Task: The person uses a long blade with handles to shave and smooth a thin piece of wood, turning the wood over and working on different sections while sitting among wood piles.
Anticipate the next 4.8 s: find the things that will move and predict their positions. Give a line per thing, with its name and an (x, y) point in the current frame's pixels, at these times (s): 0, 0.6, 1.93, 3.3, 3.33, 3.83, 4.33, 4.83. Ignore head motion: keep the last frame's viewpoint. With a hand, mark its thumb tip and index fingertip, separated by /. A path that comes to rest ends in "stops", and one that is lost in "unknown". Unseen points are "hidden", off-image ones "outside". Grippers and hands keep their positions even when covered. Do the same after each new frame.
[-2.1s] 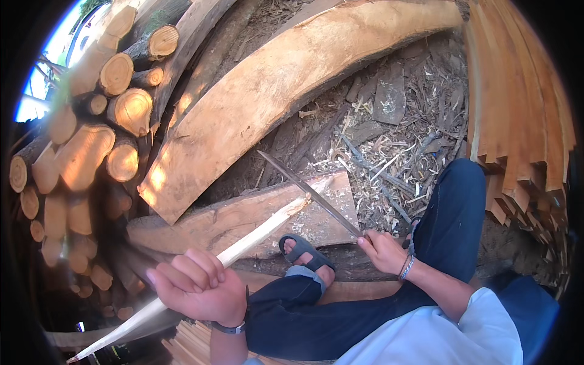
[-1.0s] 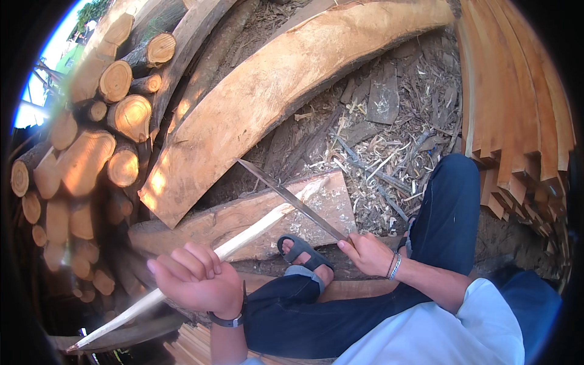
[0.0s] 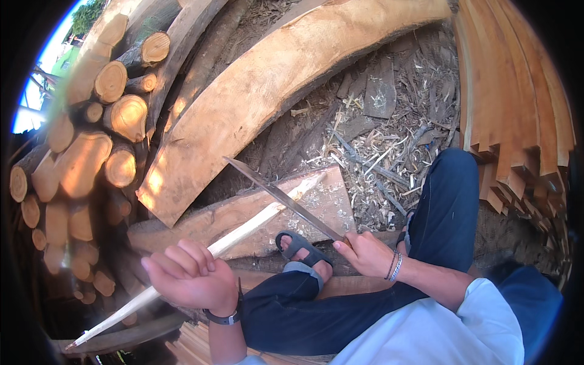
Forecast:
machete: (290, 203) (301, 204) (268, 212) (271, 213) (271, 213) (291, 208) (308, 202) (282, 212)
right hand: (337, 244)/(352, 249) (342, 244)/(357, 248) (331, 249)/(344, 250) (331, 256)/(347, 254) (335, 252)/(350, 251) (344, 246)/(358, 247) (348, 240)/(360, 244) (333, 256)/(347, 258)

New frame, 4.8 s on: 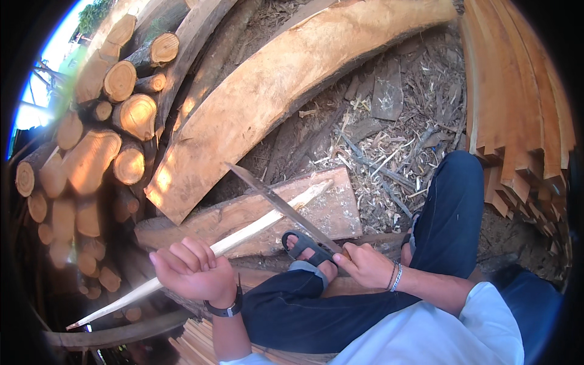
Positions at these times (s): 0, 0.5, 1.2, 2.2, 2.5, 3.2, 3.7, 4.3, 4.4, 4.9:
long pale wooden stick: (217, 249) (212, 248) (203, 245) (203, 244) (203, 246) (209, 249) (206, 247) stops
machete: (288, 211) (319, 198) (270, 216) (284, 206) (288, 204) (285, 206) (278, 207) (274, 204) (262, 205) (271, 203)
left hand: (148, 255)/(182, 273) (147, 252)/(179, 270) (142, 246)/(168, 264) (142, 246)/(170, 265) (144, 248)/(170, 266) (146, 252)/(177, 271) (145, 249)/(174, 267) (145, 238)/(173, 253) (146, 238)/(172, 253) (148, 242)/(174, 258)
right hand: (337, 255)/(351, 257) (350, 237)/(362, 247) (321, 252)/(337, 255) (329, 240)/(342, 247) (329, 238)/(344, 244) (325, 246)/(337, 254) (318, 249)/(329, 255) (321, 247)/(337, 250) (321, 246)/(335, 248) (323, 241)/(339, 246)

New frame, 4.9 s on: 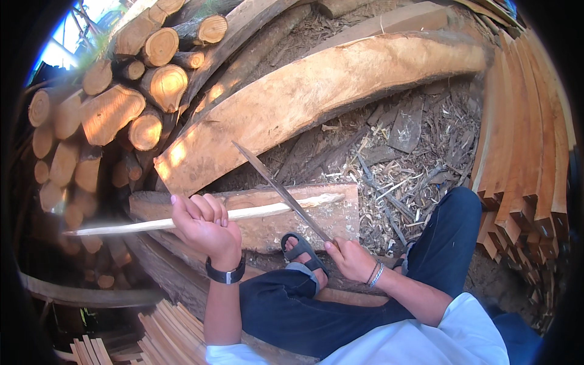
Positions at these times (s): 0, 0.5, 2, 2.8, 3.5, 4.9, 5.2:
long pale wooden stick: (229, 215) (232, 214) (239, 224) (225, 156) (244, 125) (226, 134) (226, 136)
machete: (288, 199) (288, 200) (309, 205) (356, 227) (356, 216) stops
left hand: (172, 198)/(195, 221) (172, 197)/(197, 223) (180, 218)/(197, 245) (252, 144)/(261, 166) (274, 152)/(272, 154) (230, 152)/(258, 152) (234, 152)/(263, 148)
right hand: (331, 243)/(342, 253) (331, 245)/(342, 254) (342, 241)/(349, 256) (353, 244)/(359, 249) (358, 241)/(363, 245) stops

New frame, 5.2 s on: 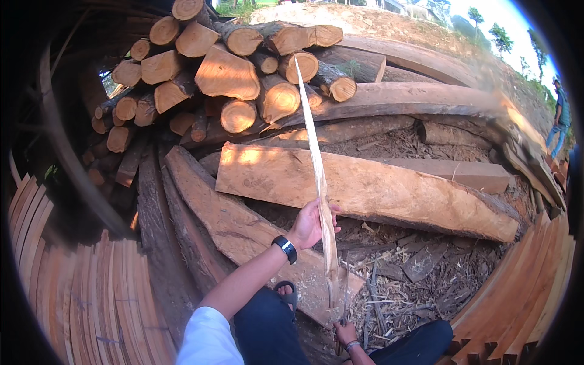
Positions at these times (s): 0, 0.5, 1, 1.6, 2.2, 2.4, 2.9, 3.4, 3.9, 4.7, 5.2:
long pale wooden stick: (321, 182) (331, 180) (328, 179) (324, 218) (327, 208) (325, 205) (335, 181) (337, 177) (337, 172) (335, 179) (337, 180)
left hand: (318, 198)/(339, 209) (325, 201)/(338, 210) (330, 206)/(331, 213) (330, 207)/(328, 215) (332, 210)/(331, 217) (331, 209)/(330, 217) (339, 217)/(338, 223) (339, 219)/(333, 225) stops

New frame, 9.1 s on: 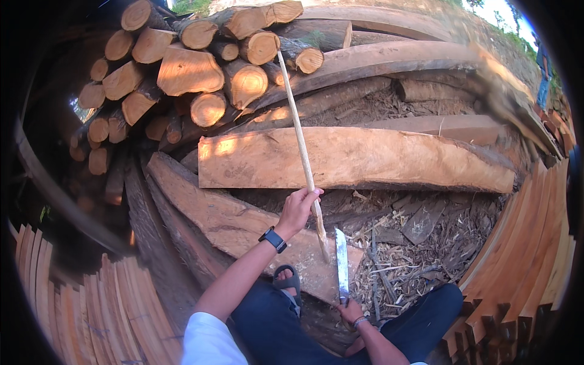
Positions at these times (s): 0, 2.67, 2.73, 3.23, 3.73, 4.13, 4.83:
long pale wooden stick: (304, 155) (281, 155) (283, 155) (277, 157) (286, 154) (281, 153) (293, 155)
left hand: (316, 190)/(320, 195) (306, 179)/(304, 179) (306, 180)/(304, 180) (303, 178)/(300, 175) (312, 181)/(310, 181) (310, 181)/(307, 180) (317, 184)/(314, 182)

